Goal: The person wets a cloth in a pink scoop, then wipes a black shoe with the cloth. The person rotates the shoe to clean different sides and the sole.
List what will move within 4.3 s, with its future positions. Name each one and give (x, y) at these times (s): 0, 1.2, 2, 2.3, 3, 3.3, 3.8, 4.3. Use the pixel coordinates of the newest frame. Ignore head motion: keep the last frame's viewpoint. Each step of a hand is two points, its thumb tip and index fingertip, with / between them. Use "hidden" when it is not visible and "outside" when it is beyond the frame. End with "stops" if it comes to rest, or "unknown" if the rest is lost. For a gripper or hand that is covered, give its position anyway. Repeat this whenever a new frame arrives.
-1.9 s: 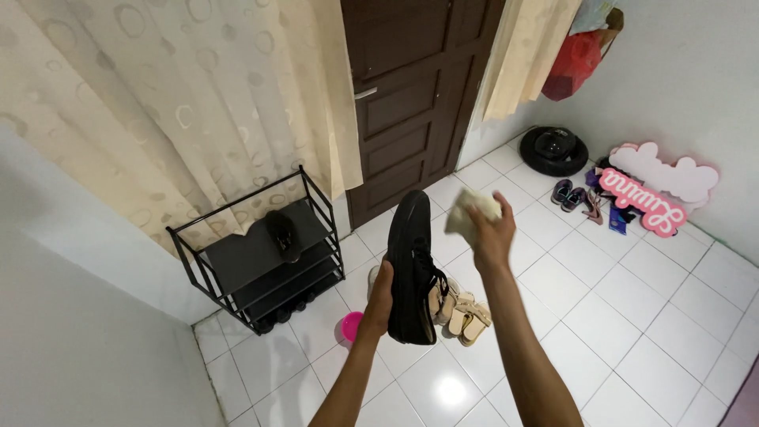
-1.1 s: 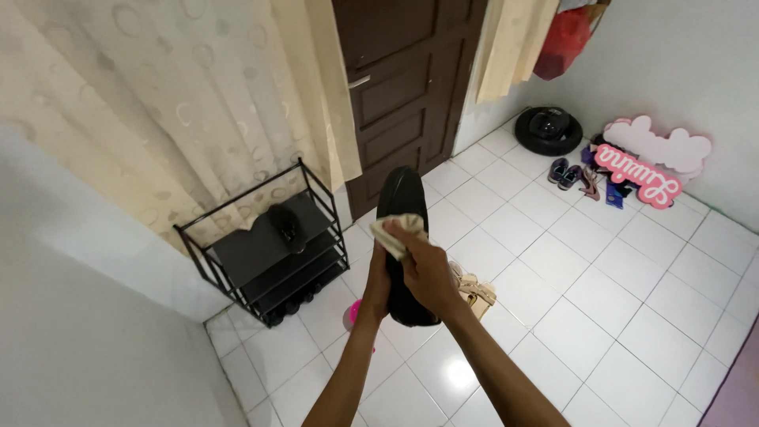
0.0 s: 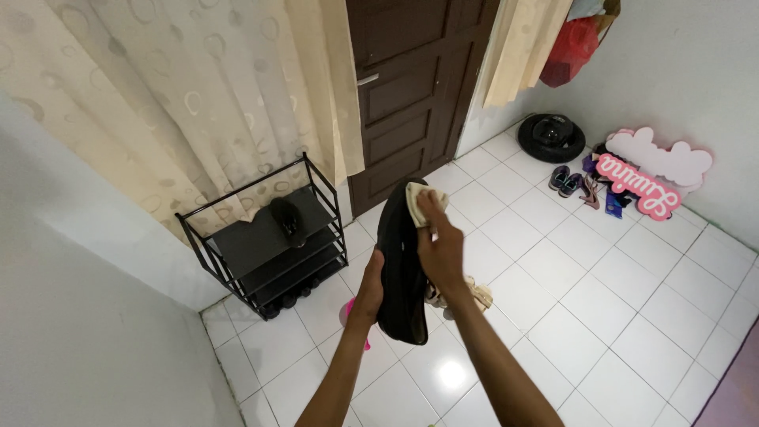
black lace-up shoe: (401, 263) (406, 263) (404, 267) (397, 274) (408, 259) (398, 248) (401, 254) (407, 262)
cream cloth: (423, 202) (454, 206) (408, 201) (397, 239) (411, 203) (406, 249) (446, 268) (421, 238)
left hand: (377, 257)/(384, 234) (380, 253)/(390, 237) (385, 252)/(388, 235) (387, 249)/(394, 233) (382, 254)/(393, 236) (381, 242)/(388, 233) (374, 250)/(383, 236) (387, 255)/(394, 238)
right hand: (427, 224)/(420, 195) (462, 213)/(463, 189) (420, 222)/(415, 192) (400, 268)/(384, 246) (425, 226)/(418, 211) (408, 277)/(392, 251) (466, 267)/(460, 263) (427, 261)/(413, 234)

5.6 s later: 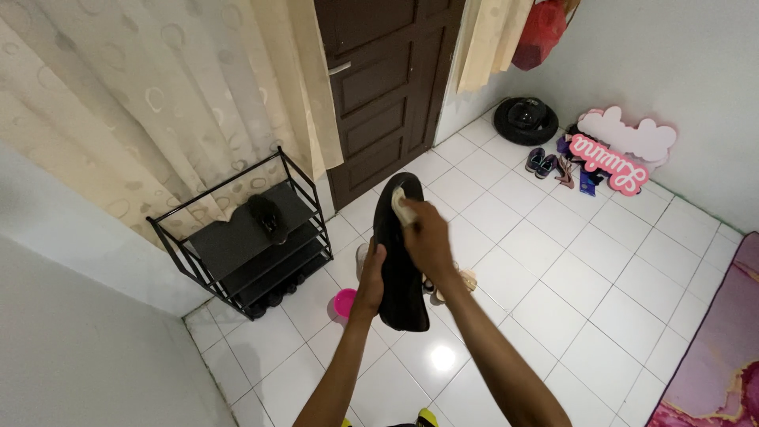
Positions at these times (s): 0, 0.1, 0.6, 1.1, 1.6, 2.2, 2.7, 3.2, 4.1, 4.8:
black lace-up shoe: (397, 254) (394, 253) (387, 255) (398, 241) (395, 253) (403, 253) (403, 256) (403, 254) (410, 262) (405, 267)
cream cloth: (403, 206) (396, 219) (416, 243) (393, 256) (397, 228) (411, 211) (417, 228) (415, 225) (419, 199) (418, 247)
left hand: (381, 247)/(382, 226) (380, 242)/(381, 224) (373, 246)/(379, 229) (381, 230)/(383, 248) (403, 258)/(388, 232) (408, 265)/(398, 232) (407, 268)/(402, 243) (409, 266)/(398, 236) (413, 275)/(407, 244) (415, 280)/(408, 249)
right hand: (410, 221)/(400, 200) (401, 235)/(391, 212) (421, 235)/(416, 233) (397, 262)/(387, 253) (404, 245)/(387, 232) (420, 225)/(405, 203) (423, 239)/(407, 220) (421, 237)/(406, 217) (419, 206)/(418, 189) (424, 267)/(410, 239)

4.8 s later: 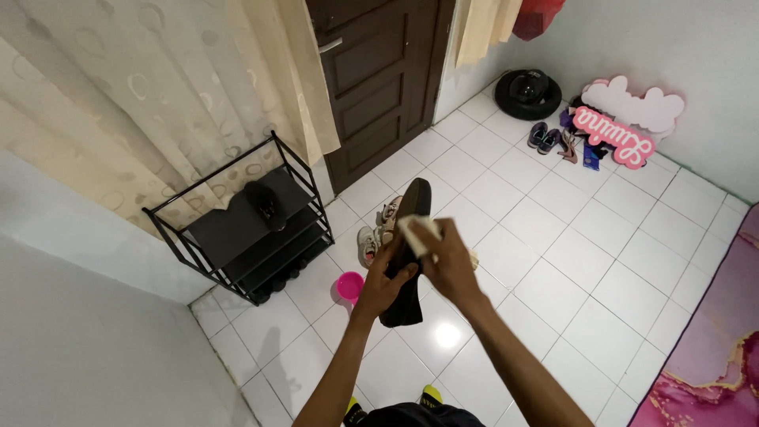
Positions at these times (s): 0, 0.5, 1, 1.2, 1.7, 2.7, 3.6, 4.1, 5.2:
black lace-up shoe: (404, 253) (410, 248) (394, 248) (409, 253) (401, 243) (379, 227) (380, 233) (390, 236) (399, 217)
cream cloth: (416, 232) (424, 181) (429, 227) (424, 178) (398, 274) (399, 272) (457, 236) (461, 208) (426, 139)
left hand: (414, 266)/(407, 234) (409, 255)/(398, 225) (378, 244)/(376, 224) (388, 247)/(390, 227) (372, 236)/(406, 244) (360, 222)/(353, 203) (378, 239)/(351, 236) (345, 250)/(325, 216) (423, 249)/(400, 220)
right hand: (423, 252)/(408, 224) (424, 194)/(422, 184) (436, 236)/(427, 225) (429, 197)/(424, 165) (408, 293)/(386, 267) (407, 292)/(387, 261) (432, 242)/(443, 223) (432, 217)/(443, 197) (420, 161)/(416, 139)

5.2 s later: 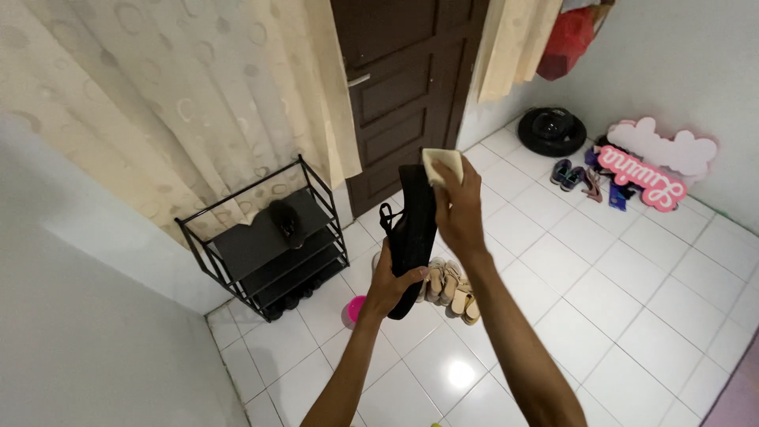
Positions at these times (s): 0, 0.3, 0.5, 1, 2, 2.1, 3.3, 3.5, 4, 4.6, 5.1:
black lace-up shoe: (412, 237) (389, 238) (380, 239) (379, 244) (364, 250) (367, 252) (377, 263) (358, 257) (356, 260) (361, 261) (379, 265)
cream cloth: (441, 166) (409, 215) (416, 230) (385, 175) (406, 237) (414, 217) (388, 222) (373, 258) (372, 283) (380, 261) (393, 207)
left hand: (432, 269)/(412, 240) (414, 261)/(395, 240) (404, 266)/(376, 240) (410, 277)/(379, 244) (384, 276)/(369, 258) (389, 280)/(374, 261) (395, 296)/(381, 270) (393, 282)/(356, 261) (381, 306)/(364, 269) (386, 308)/(368, 272) (399, 311)/(371, 265)
right hand: (435, 186)/(432, 165) (410, 233)/(401, 211) (433, 237)/(433, 201) (390, 206)/(386, 161) (418, 225)/(412, 216) (422, 210)/(425, 199) (400, 234)/(383, 213) (389, 270)/(368, 253) (389, 283)/(367, 278) (390, 267)/(372, 254) (403, 223)/(391, 200)

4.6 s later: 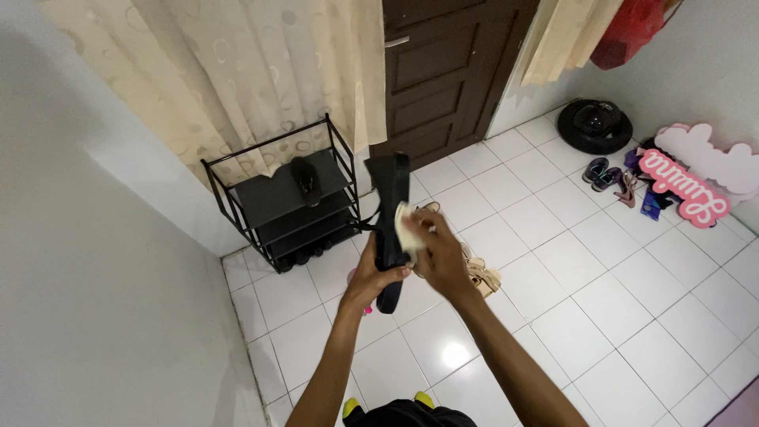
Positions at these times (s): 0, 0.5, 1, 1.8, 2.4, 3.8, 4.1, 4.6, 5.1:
black lace-up shoe: (388, 228) (405, 234) (401, 232) (408, 234) (405, 253) (409, 252) (394, 249) (407, 251) (407, 258)
cream cloth: (408, 229) (429, 175) (431, 228) (428, 241) (438, 244) (416, 193) (407, 236) (434, 192) (444, 174)
left hand: (407, 277)/(393, 240) (420, 283)/(396, 233) (418, 278)/(399, 235) (433, 286)/(401, 228) (421, 243)/(391, 224) (398, 240)/(400, 242) (391, 232)/(392, 232) (401, 237)/(399, 237) (402, 249)/(404, 245)
right hand: (417, 237)/(401, 221) (438, 193)/(429, 167) (441, 234)/(436, 215) (434, 262)/(420, 236) (436, 252)/(428, 239) (423, 205)/(411, 183) (412, 252)/(402, 231) (441, 208)/(437, 178) (448, 193)/(442, 167)

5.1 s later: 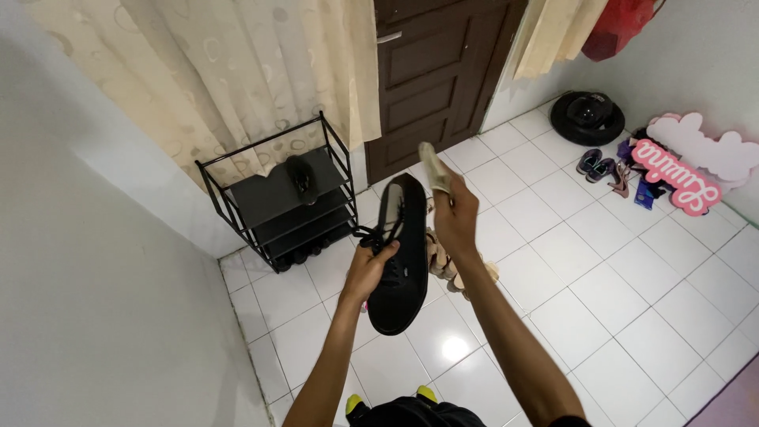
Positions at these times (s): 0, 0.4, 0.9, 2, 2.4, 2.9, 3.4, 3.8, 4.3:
black lace-up shoe: (401, 254) (405, 265) (407, 263) (378, 227) (384, 236) (382, 236) (378, 228) (380, 233) (393, 236)
cream cloth: (434, 168) (422, 214) (423, 193) (401, 252) (406, 232) (422, 269) (399, 244) (464, 263) (471, 222)
left hand: (395, 245)/(397, 241) (402, 257)/(404, 246) (406, 251)/(410, 244) (374, 222)/(356, 208) (380, 228)/(361, 214) (374, 226)/(352, 212) (373, 223)/(353, 210) (368, 219)/(344, 218) (334, 234)/(305, 245)
right hand: (439, 188)/(432, 162) (423, 227)/(416, 202) (426, 203)/(419, 180) (413, 268)/(392, 252) (419, 243)/(404, 225) (439, 271)/(429, 264) (411, 264)/(391, 246) (471, 265)/(464, 258) (452, 230)/(457, 225)

